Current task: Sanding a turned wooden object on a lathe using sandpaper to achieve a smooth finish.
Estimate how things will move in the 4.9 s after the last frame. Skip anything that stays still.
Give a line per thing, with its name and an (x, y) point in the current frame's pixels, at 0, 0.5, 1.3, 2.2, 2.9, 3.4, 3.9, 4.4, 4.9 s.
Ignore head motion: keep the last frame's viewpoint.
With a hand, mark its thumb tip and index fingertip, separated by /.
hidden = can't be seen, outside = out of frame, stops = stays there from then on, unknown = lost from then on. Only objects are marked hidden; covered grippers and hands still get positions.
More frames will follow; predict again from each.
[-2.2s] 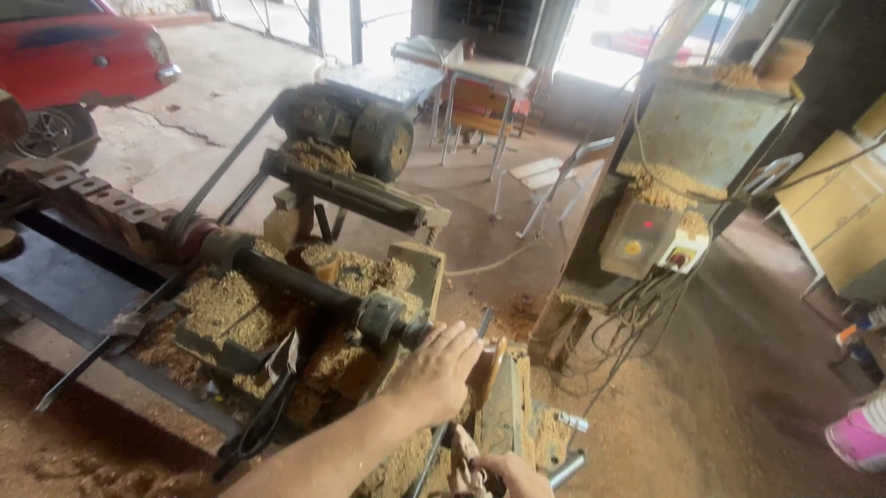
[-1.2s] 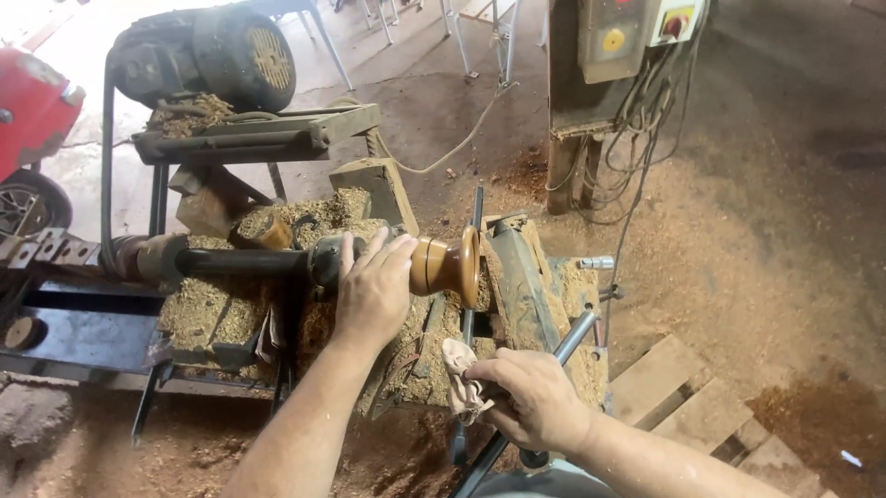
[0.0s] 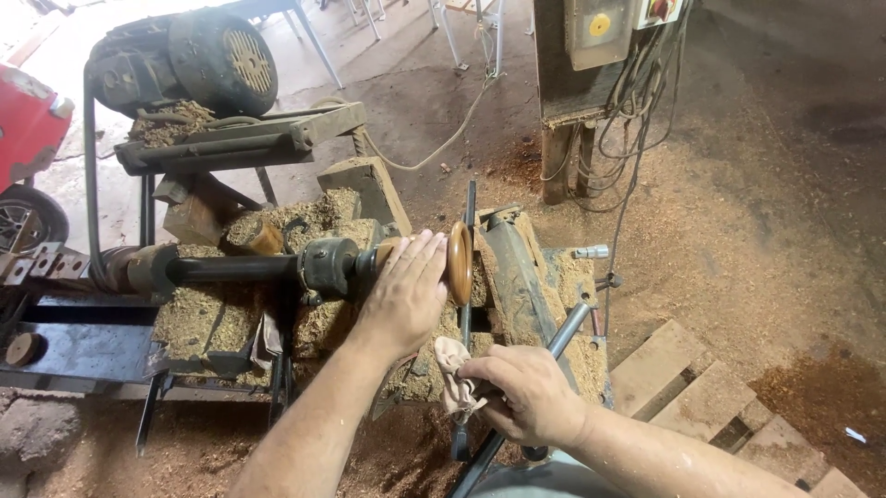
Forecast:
beige cloth rag: (457, 376) (456, 383) (453, 384) (455, 390) (452, 387) (449, 384) (503, 442) (493, 411) (495, 416)
left hand: (435, 284)/(444, 242) (473, 275)/(448, 231) (503, 264)/(478, 263) (435, 309)/(418, 272) (419, 234)/(414, 263) (414, 397)/(450, 386) (485, 453)/(477, 411) (494, 437)/(477, 415) (495, 442)/(470, 390)
right hand: (486, 391)/(466, 374) (486, 399)/(464, 379) (479, 396)/(462, 380) (471, 405)/(456, 374) unknown

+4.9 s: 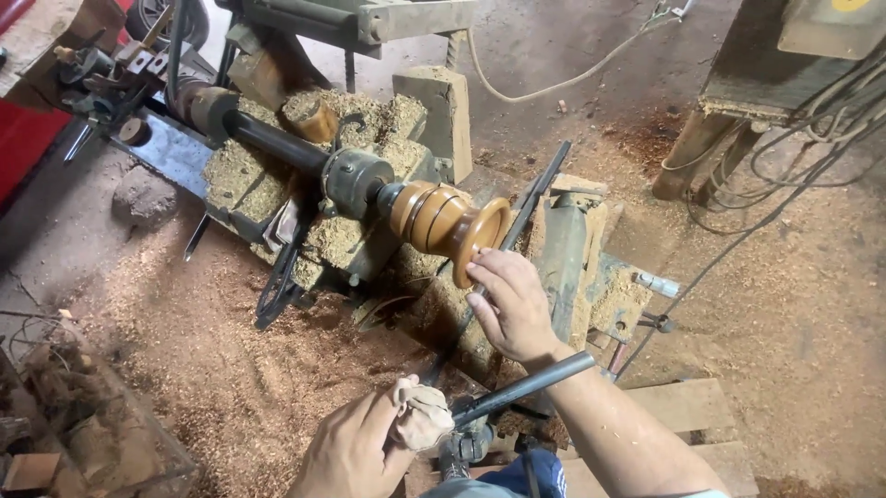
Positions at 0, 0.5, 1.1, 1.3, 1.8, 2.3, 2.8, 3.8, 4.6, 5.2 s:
beige cloth rag: (421, 414) (416, 413) (412, 409) (414, 409) (414, 398) (451, 401) (455, 256) (427, 258) (443, 236) (439, 239)
left hand: (408, 435)/(410, 377) (412, 436)/(402, 405) (408, 431)/(396, 411) (409, 431)/(399, 401) (403, 428)/(392, 375) (434, 428)/(388, 353) (332, 385)/(355, 381) (376, 355)/(367, 297) (397, 314)/(400, 312) (402, 306)/(407, 296)
right hand: (471, 298)/(470, 270) (450, 320)/(465, 257) (493, 248)/(489, 243) (494, 234)/(485, 256) (505, 270)/(499, 292) (444, 429)/(406, 354) (489, 215)/(507, 218) (553, 176)/(556, 180) (519, 165)/(482, 183) (487, 241)/(469, 218)

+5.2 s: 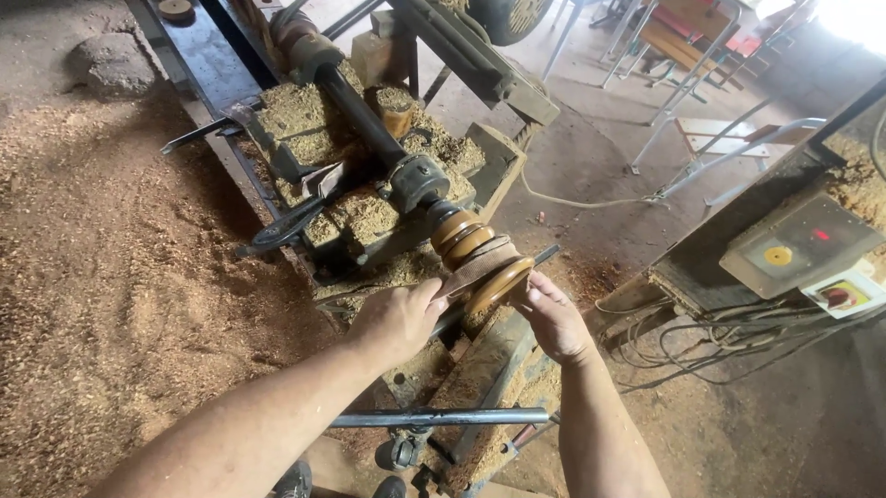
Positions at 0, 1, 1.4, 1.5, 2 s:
beige cloth rag: (478, 267) (417, 354) (399, 387) (368, 403) (308, 425)
left hand: (435, 303)/(436, 297) (392, 335)/(400, 331) (376, 391)/(371, 368) (383, 402)/(378, 386) (317, 468)/(319, 482)
right hand: (522, 288)/(512, 264) (553, 302)/(551, 286) (496, 344)/(494, 340) (488, 355)/(486, 349) (534, 445)/(530, 441)

